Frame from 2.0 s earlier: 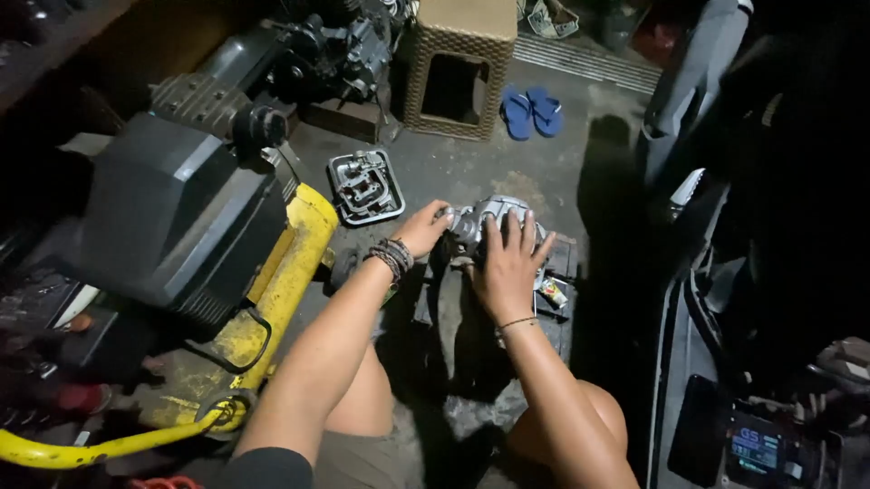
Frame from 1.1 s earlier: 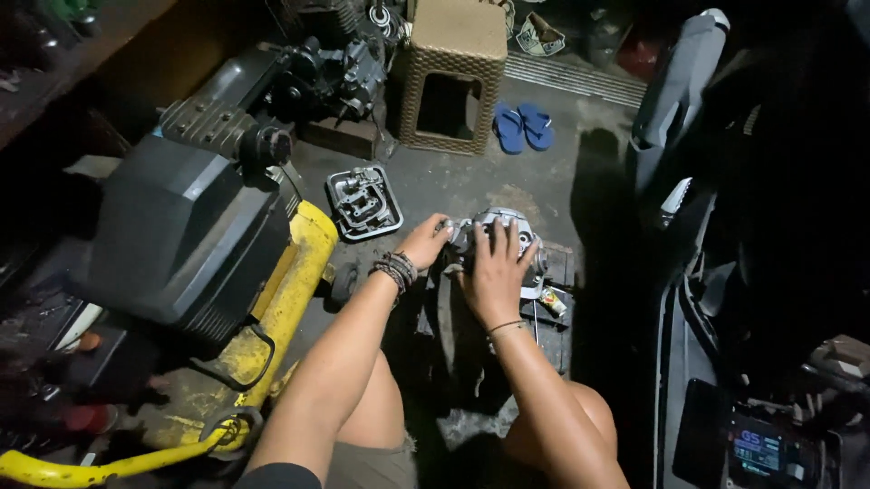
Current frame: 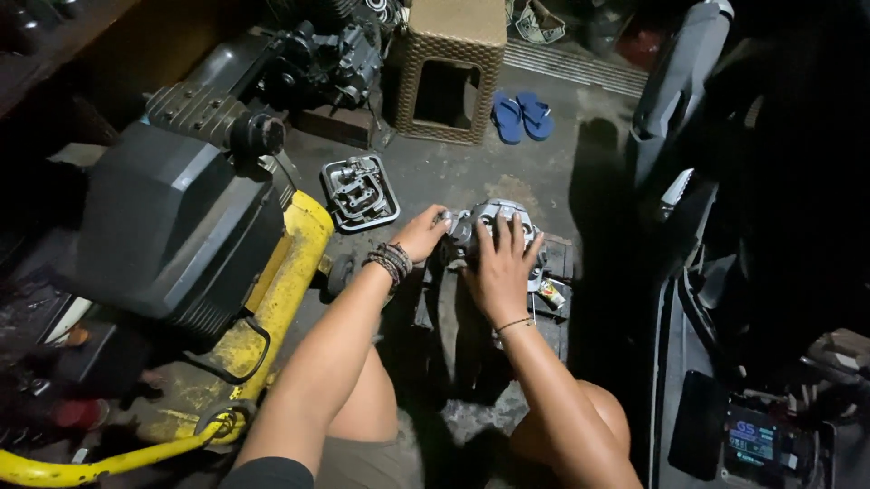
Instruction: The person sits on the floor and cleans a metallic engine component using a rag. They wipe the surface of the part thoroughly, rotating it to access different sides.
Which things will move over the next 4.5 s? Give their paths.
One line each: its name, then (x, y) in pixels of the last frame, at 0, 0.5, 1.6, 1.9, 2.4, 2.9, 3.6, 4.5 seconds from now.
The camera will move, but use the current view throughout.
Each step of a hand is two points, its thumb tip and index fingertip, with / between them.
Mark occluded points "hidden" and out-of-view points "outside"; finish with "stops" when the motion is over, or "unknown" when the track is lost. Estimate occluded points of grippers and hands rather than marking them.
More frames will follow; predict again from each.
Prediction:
right hand: (468, 275)/(481, 223) (471, 276)/(484, 225) (472, 272)/(487, 217) (460, 269)/(474, 216) (458, 267)/(474, 214) (465, 267)/(481, 215) (468, 266)/(482, 214) (468, 254)/(472, 212)

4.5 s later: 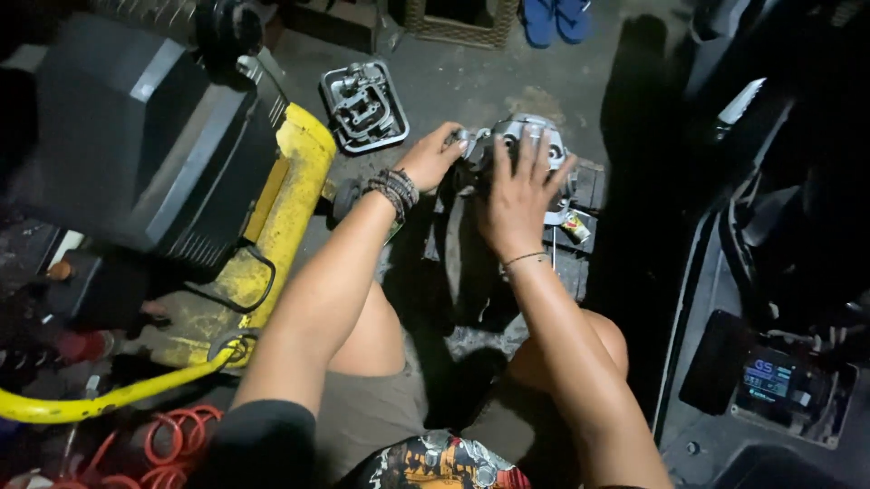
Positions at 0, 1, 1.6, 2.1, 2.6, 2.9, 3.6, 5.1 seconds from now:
right hand: (487, 188)/(496, 140) (505, 210)/(528, 153) (477, 194)/(501, 131) (483, 202)/(503, 134) (477, 199)/(497, 134) (489, 202)/(515, 136) (483, 198)/(506, 131) (485, 195)/(527, 126)

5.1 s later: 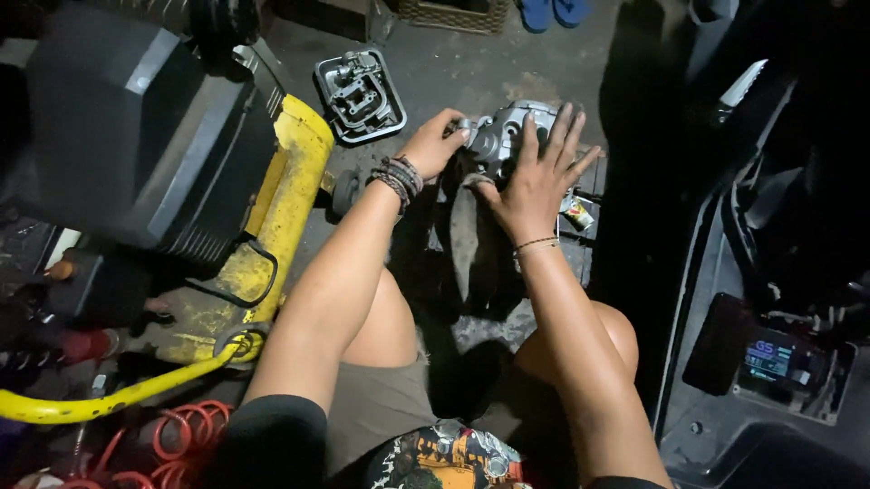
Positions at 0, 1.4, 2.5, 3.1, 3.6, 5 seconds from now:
right hand: (486, 188)/(528, 116) (482, 187)/(511, 126) (480, 193)/(505, 129) (493, 201)/(522, 136) (488, 192)/(524, 122) (490, 194)/(521, 125)

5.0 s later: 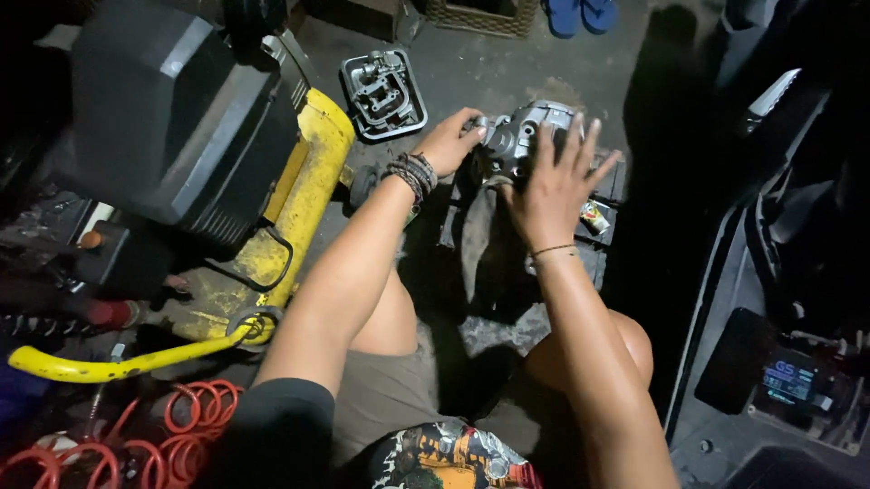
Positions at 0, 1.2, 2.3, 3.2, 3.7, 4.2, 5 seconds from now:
silver metal cylinder head: (533, 147) (534, 144) (534, 148) (530, 142) (529, 144) (530, 147) (546, 160)
grey-brown rag: (477, 236) (477, 236) (477, 236) (477, 236) (477, 236) (477, 236) (526, 263)
left hand: (484, 129)/(479, 115) (480, 127)/(476, 114) (479, 131)/(475, 120) (475, 128)/(471, 114) (474, 129)/(472, 118) (473, 130)/(472, 118) (458, 143)/(438, 90)
right hand: (509, 192)/(543, 124) (500, 186)/(543, 117) (496, 188)/(531, 123) (489, 181)/(527, 111) (492, 186)/(529, 116) (492, 186)/(529, 118) (565, 215)/(589, 203)

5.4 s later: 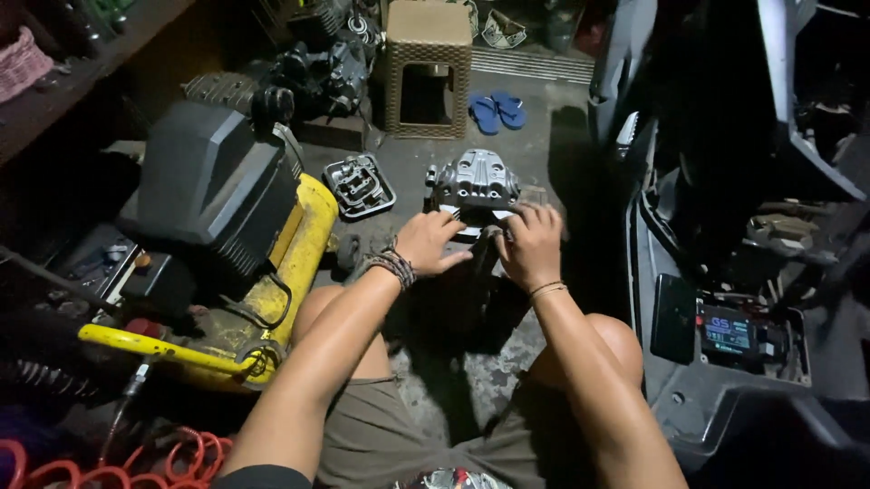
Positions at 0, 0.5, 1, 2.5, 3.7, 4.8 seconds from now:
silver metal cylinder head: (474, 186) (474, 186) (474, 186) (480, 179) (494, 177) (492, 173)
grey-brown rag: (483, 272) (483, 283) (480, 267) (472, 250) (494, 253) (514, 252)
left hand: (466, 258)/(462, 228) (475, 254)/(466, 248) (460, 231)/(453, 227) (508, 206)/(515, 163) (493, 192)/(494, 158) (501, 204)/(502, 205)
right hand: (498, 232)/(503, 224) (496, 250)/(498, 237) (503, 246)/(509, 239) (532, 148)/(518, 161) (566, 217)/(559, 224) (537, 227)/(543, 237)

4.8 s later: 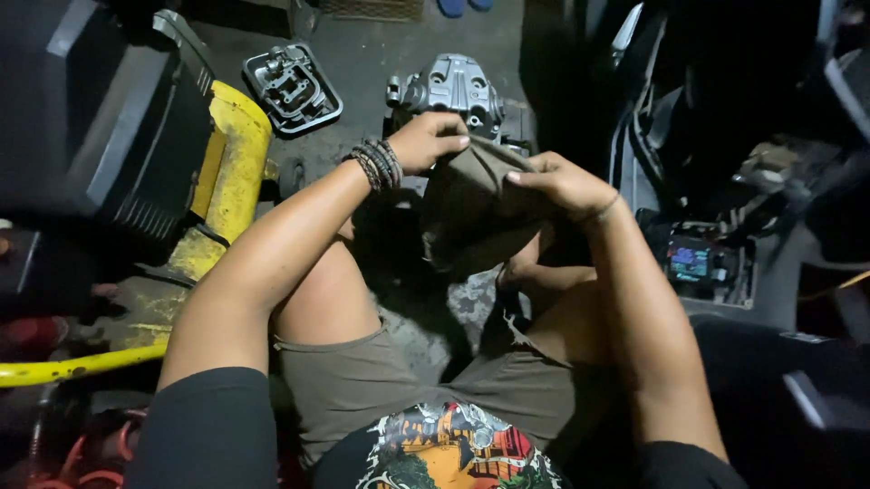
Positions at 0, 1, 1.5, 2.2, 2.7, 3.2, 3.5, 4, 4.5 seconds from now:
silver metal cylinder head: (453, 98) (446, 121) stops
grey-brown rag: (478, 204) (467, 221) (476, 230) (478, 224) (485, 226) (487, 226) (484, 226) stops
left hand: (464, 142)/(466, 143) (462, 80)/(449, 64) (461, 72)/(454, 65) (455, 72)/(451, 68) (452, 74)/(449, 70) stops
right hand: (509, 180)/(516, 194) (476, 210)/(490, 194) (498, 208)/(495, 176) (495, 198)/(495, 184) (499, 196)/(496, 180) (510, 198)/(509, 182) (505, 196)/(505, 184) (503, 194)/(503, 179) (491, 198)/(487, 180)

